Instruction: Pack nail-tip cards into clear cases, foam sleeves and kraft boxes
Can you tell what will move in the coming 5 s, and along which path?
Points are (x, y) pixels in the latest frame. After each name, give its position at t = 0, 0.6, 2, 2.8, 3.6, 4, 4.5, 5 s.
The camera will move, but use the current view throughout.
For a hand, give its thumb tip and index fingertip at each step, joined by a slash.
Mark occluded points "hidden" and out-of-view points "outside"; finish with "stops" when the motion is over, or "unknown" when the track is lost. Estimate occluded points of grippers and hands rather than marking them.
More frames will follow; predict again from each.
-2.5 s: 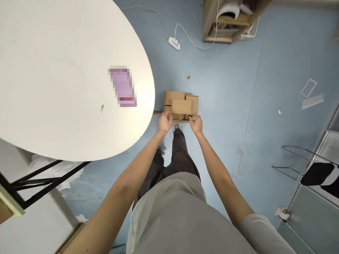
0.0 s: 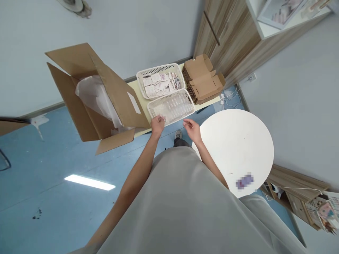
clear hinged plastic case: hidden (189, 143) (199, 165) (206, 160) (209, 136) (210, 133) stops
left hand: (168, 117)/(166, 118) (186, 150)/(185, 141) (193, 177)/(198, 159) (191, 177)/(200, 157) (195, 126)/(200, 117) (197, 114)/(201, 108) (183, 103)/(188, 97) (160, 103)/(163, 93)
right hand: (183, 122)/(183, 120) (192, 151)/(194, 145) (208, 170)/(199, 160) (208, 170)/(204, 162) (211, 136)/(212, 140) (211, 134)/(212, 136) (209, 121)/(212, 123) (166, 90)/(169, 84)

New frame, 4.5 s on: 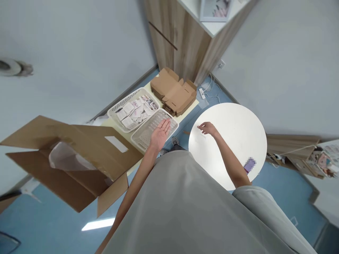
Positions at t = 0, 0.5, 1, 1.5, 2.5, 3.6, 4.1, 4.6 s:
white card of nail tips: hidden hidden hidden hidden (138, 112) (203, 149) (205, 155) (214, 155)
left hand: (164, 128)/(167, 117) (141, 138)/(141, 125) (135, 147)/(132, 134) (139, 148)/(136, 134) (146, 144)/(146, 132) (202, 151)/(198, 150) (203, 160)/(203, 157) (208, 156)/(205, 156)
right hand: (196, 127)/(199, 128) (143, 115)/(144, 108) (141, 117)/(140, 113) (140, 113)/(140, 110) (138, 112)/(147, 115) (206, 150)/(210, 148) (207, 152)/(210, 156) (217, 157)/(218, 160)

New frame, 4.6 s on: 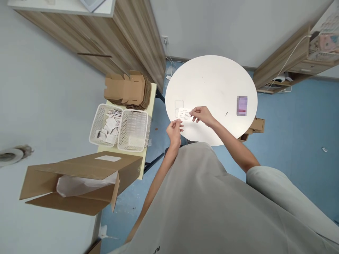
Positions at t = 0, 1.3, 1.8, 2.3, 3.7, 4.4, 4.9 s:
clear hinged plastic case: (179, 108) (179, 108) (179, 108) (179, 108) (180, 110) (185, 117) (186, 118)
white card of nail tips: (184, 114) (194, 119) (194, 117) (185, 114) (181, 115) (185, 118) (186, 119)
left hand: (180, 118)/(180, 121) (191, 120)/(188, 122) (195, 122)/(193, 123) (184, 115)/(183, 114) (177, 110)/(175, 105) (180, 112)/(178, 113) (182, 122)/(181, 122)
right hand: (186, 113)/(191, 115) (197, 117)/(199, 120) (192, 116)/(190, 117) (187, 115)/(188, 116) (182, 109)/(184, 107) (188, 113)/(187, 115) (191, 120)/(191, 123)

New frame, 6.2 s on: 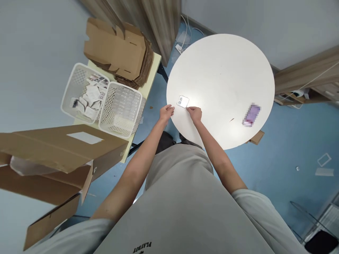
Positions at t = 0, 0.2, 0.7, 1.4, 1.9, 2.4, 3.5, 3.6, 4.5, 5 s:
white foam sleeve: hidden hidden hidden (45, 152) outside (125, 143) (199, 112) (200, 113) (202, 118) (203, 120)
left hand: (174, 107)/(173, 105) (164, 113)/(164, 111) (63, 169)/(69, 154) (12, 209)/(27, 185) outside (88, 154)/(92, 135) (194, 114)/(188, 117) (193, 113)/(188, 117) (198, 113)/(197, 112) (198, 112)/(198, 110)
right hand: (187, 107)/(187, 108) (187, 108)/(189, 107) (75, 152)/(79, 138) (40, 164)/(31, 161) outside (155, 154)/(167, 136) (204, 114)/(206, 117) (205, 116)/(205, 121) (213, 118)/(213, 120) (215, 120)/(217, 119)

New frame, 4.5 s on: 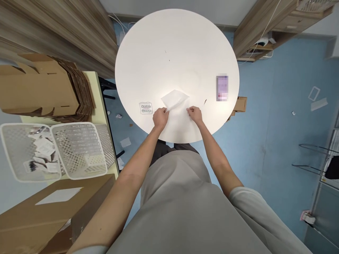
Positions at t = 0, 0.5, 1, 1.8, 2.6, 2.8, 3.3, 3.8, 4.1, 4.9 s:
clear hinged plastic case: (146, 108) (146, 108) (146, 108) (146, 108) (146, 105) (148, 110) (171, 126) (172, 128) (172, 128) hidden
white card of nail tips: (146, 108) (146, 108) (146, 108) (146, 108) (146, 105) (148, 110) (171, 126) (172, 128) (172, 128) hidden
white foam sleeve: (177, 114) (179, 115) (179, 109) (177, 107) (173, 105) (173, 105) (174, 104) (174, 104) (174, 105) (167, 103)
left hand: (169, 111)/(168, 111) (169, 110)/(168, 108) (166, 104)/(167, 100) (163, 94)/(162, 98) (154, 107)/(146, 96) (151, 117)/(146, 105) (169, 132)/(170, 119) (170, 134)/(172, 121) (170, 133)/(172, 122) (164, 127)/(164, 127)
right hand: (187, 108)/(188, 111) (191, 110)/(193, 107) (191, 89)/(190, 93) (189, 92)/(192, 97) (188, 99)/(191, 99) (187, 113)/(191, 111) (189, 124)/(192, 123) (188, 129)/(189, 129) (186, 129)/(189, 128) (168, 132)/(169, 131)

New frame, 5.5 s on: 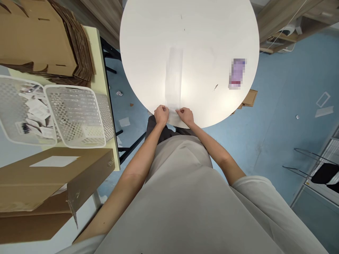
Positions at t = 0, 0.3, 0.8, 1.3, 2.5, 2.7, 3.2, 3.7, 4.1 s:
left hand: (166, 108)/(167, 108) (167, 108)/(166, 101) (171, 120)/(179, 108) (173, 116)/(178, 106) (168, 100)/(168, 101) (168, 100)/(167, 98) (175, 106)/(176, 92) (171, 102)/(170, 99) (167, 95)/(167, 98)
right hand: (176, 110)/(178, 114) (176, 110)/(180, 116) (177, 109)/(179, 116) (181, 112)/(175, 106) (177, 100)/(179, 104) (178, 100)/(179, 101) (176, 104)/(173, 96) (175, 102)/(175, 98) (173, 88)/(177, 89)

